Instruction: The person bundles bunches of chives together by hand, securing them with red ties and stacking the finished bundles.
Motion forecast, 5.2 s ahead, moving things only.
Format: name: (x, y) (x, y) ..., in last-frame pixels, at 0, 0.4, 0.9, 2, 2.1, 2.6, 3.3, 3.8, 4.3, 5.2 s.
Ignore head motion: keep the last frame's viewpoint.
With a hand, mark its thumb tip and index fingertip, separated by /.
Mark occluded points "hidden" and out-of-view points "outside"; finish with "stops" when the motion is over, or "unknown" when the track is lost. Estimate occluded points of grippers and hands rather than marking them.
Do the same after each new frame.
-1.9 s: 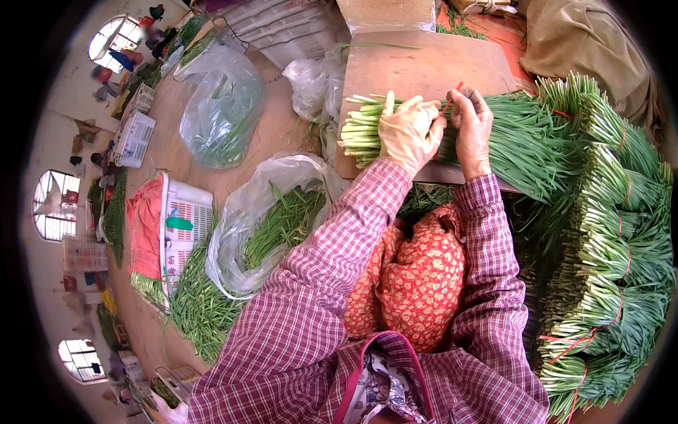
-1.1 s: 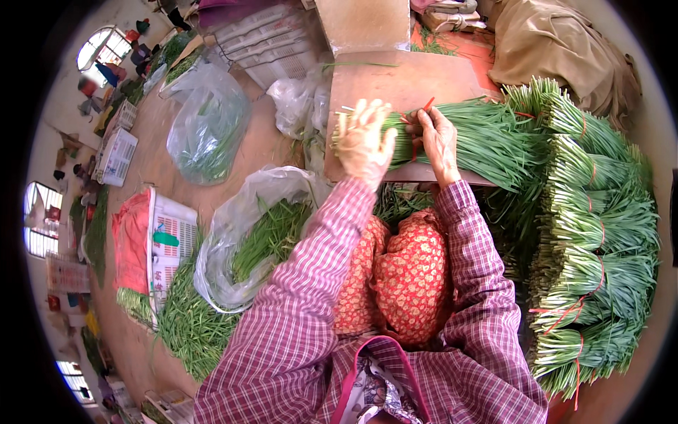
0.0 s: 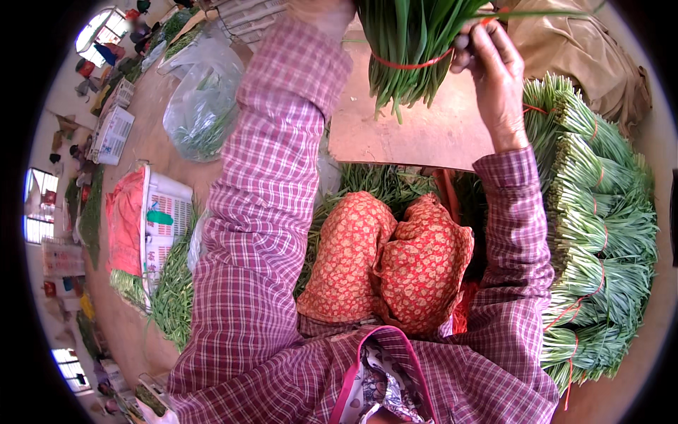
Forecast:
tied bundle of chives: (413, 34) (405, 47) (430, 55) (441, 112) (440, 111) (438, 112) (436, 110) (448, 122) (442, 118) (457, 120)
red tie: (429, 64) (428, 79) (427, 91) (427, 109) (425, 108) (422, 107) (432, 106) (427, 110) (423, 105) (420, 102)
left hand: outside (417, 106)/(417, 73) (438, 70)/(439, 53) (398, 126)/(388, 95) (396, 106)/(392, 92) (366, 93)/(367, 88) (396, 159)/(394, 86) (391, 144)/(396, 88) (393, 135)/(393, 99) (410, 148)/(406, 99)
right hand: (478, 30)/(456, 29) (443, 76)/(429, 77) (458, 79)/(444, 78) (440, 108)/(430, 111) (437, 107)/(427, 111) (435, 105)/(425, 111) (428, 87)/(421, 90) (421, 69)/(412, 71) (419, 63)/(410, 66) (418, 65)/(408, 68)

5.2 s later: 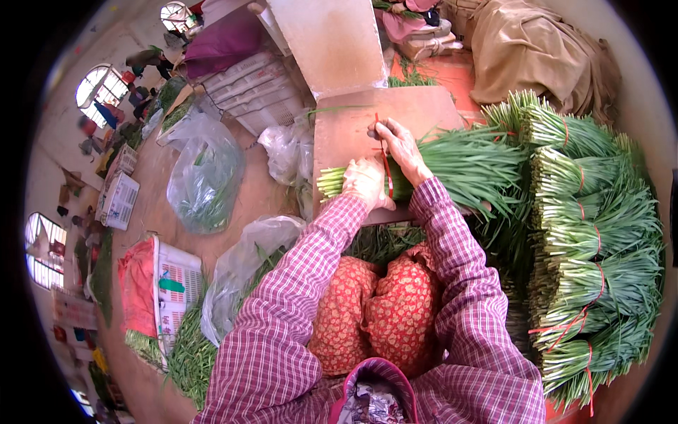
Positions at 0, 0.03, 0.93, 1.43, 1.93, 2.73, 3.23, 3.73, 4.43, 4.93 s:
tied bundle of chives: (424, 170) (424, 170) (422, 174) (407, 151) (264, 152) (223, 188) (224, 191) (208, 191) (196, 201) (181, 208)
red tie: (386, 161) (386, 161) (386, 182) (372, 177) (294, 198) (254, 229) (254, 230) (228, 214) (211, 214) (190, 215)
left hand: (385, 205)/(374, 160) (386, 205)/(375, 159) (385, 181)/(380, 157) (386, 183)/(384, 168) (249, 173)/(278, 133) (211, 209)/(242, 174) (215, 208)/(239, 177) (180, 207)/(221, 174) (163, 224)/(203, 171) (148, 227)/(180, 169)
right hand: (377, 125)/(369, 130) (376, 125)/(369, 129) (377, 202)/(376, 198) (413, 196)/(408, 190) (280, 188)/(318, 131) (291, 277)/(298, 201) (294, 256)/(301, 246) (329, 385)/(329, 374) (319, 251)/(328, 239) (350, 263)/(357, 245)

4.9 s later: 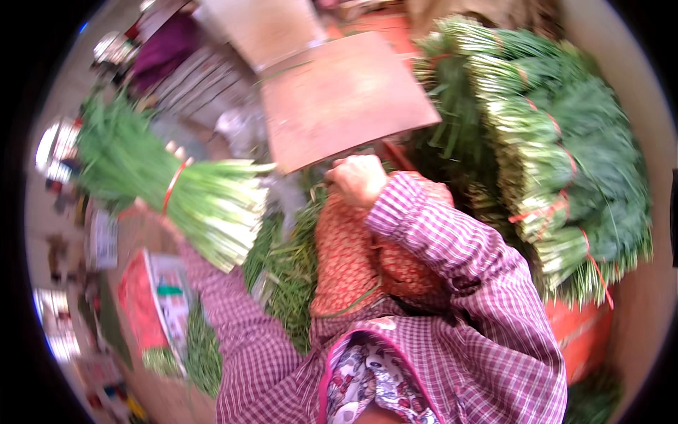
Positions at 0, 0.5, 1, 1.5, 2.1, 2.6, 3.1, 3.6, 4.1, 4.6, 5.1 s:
tied bundle of chives: (164, 180) (378, 56) (573, 81) (549, 103) (534, 98) (542, 92) hidden hidden hidden hidden hidden
red tie: (173, 184) (361, 130) (572, 74) (569, 132) hidden hidden hidden hidden hidden hidden hidden
left hand: (137, 204)/(158, 147) (393, 74)/(374, 38) (508, 56)/outside (378, 158)/(365, 125) (490, 68)/(478, 66) (507, 88)/(484, 71) (366, 125)/(373, 124) (333, 159)/(340, 158) (343, 168)/(344, 165) (317, 167)/(324, 162) (237, 294)/(238, 290)
right hand: (325, 190)/(328, 174) (345, 149)/(379, 63) (571, 78)/(551, 77) (514, 81)/(520, 65) (532, 86)/(527, 78) (546, 84)/(545, 76) (496, 164)/(492, 152) (472, 269)/(475, 266) (459, 269)/(464, 262) (457, 239)/(462, 237) (368, 57)/(372, 55)

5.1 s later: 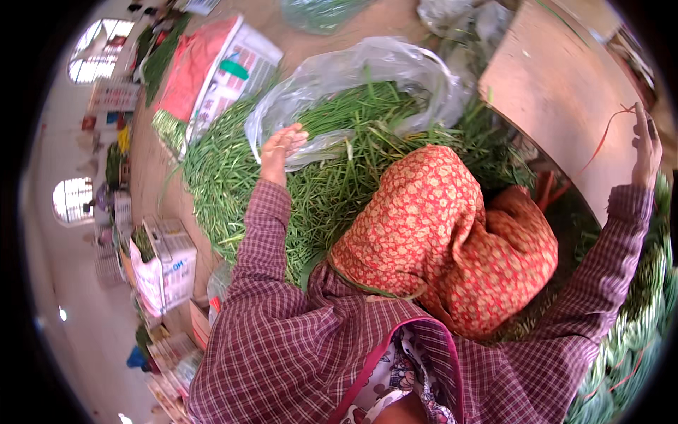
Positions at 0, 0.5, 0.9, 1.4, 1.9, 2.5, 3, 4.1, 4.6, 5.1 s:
red tie: (604, 136) (608, 128) (611, 121) stops
loose bunch of chives: (350, 106) (350, 106) (350, 106) (350, 106) (349, 106) (351, 110) (360, 89) (284, 31) (265, 87) (270, 86)
left hand: (294, 131)/(299, 125) (358, 155)/(348, 143) (366, 163)/(362, 151) (372, 166)/(366, 152) (340, 128)/(335, 124) (347, 139)/(340, 131) (345, 137)/(340, 131) (307, 96)/(301, 64) (247, 111)/(235, 69) (250, 103)/(231, 61)
right hand: (637, 110)/(635, 108) outside (350, 124)/(346, 109) (331, 119)/(329, 103) (346, 126)/(341, 107) (348, 129)/(351, 119) (369, 100)/(368, 98) (287, 60)/(310, 20) (304, 94)/(273, 9) (369, 2)/(367, 12)

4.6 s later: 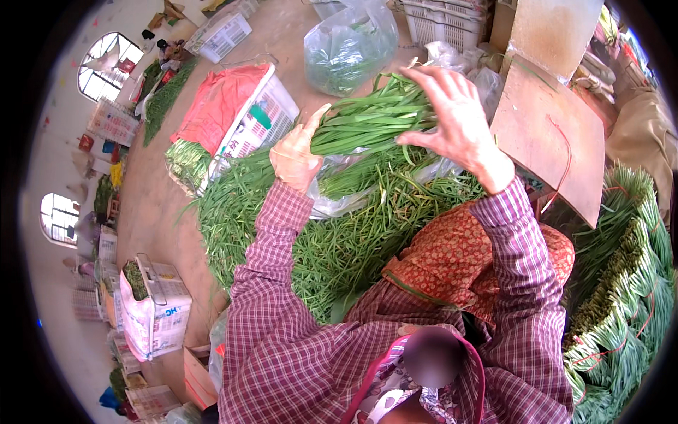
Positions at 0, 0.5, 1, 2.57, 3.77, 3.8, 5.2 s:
loose bunch of chives: (355, 125) (365, 125) (316, 139) (302, 153) (331, 158) (331, 159) (343, 162)
left hand: (313, 147)/(325, 106) (324, 140)/(329, 97) (275, 157)/(285, 122) (254, 164)/(264, 132) (280, 151)/(290, 128) (280, 151)/(291, 128) (293, 154)/(304, 131)
right hand: (401, 133)/(405, 72) (450, 84)/(443, 89) (522, 120)/(519, 129) (476, 149)/(480, 136) (408, 136)/(419, 131) (410, 136)/(420, 132) (410, 154)/(402, 143)

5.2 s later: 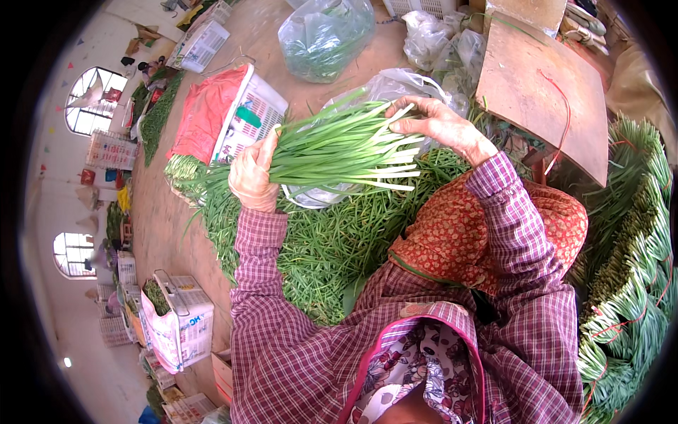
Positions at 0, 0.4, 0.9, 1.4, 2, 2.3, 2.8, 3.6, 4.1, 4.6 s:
loose bunch of chives: (318, 152) (327, 156) (324, 148) (339, 153) (344, 156) (344, 159) (411, 149) (502, 206) (485, 196) (458, 195)
left hand: (274, 151)/(277, 127) (296, 161)/(292, 132) (315, 195)/(318, 180) (332, 203)/(338, 184) (332, 211)/(340, 190) (331, 212)/(340, 191) (413, 204)/(422, 194) (490, 263)/(494, 254) (452, 264)/(469, 225) (460, 138)/(456, 104)
right hand: (390, 130)/(383, 120) (407, 133)/(403, 127) (455, 110)/(461, 105) (389, 105)/(401, 95) (412, 88)/(421, 69) (460, 72)/(468, 69) (471, 59)/(443, 57) (541, 133)/(503, 113) (524, 134)/(494, 102) (445, 121)/(445, 107)

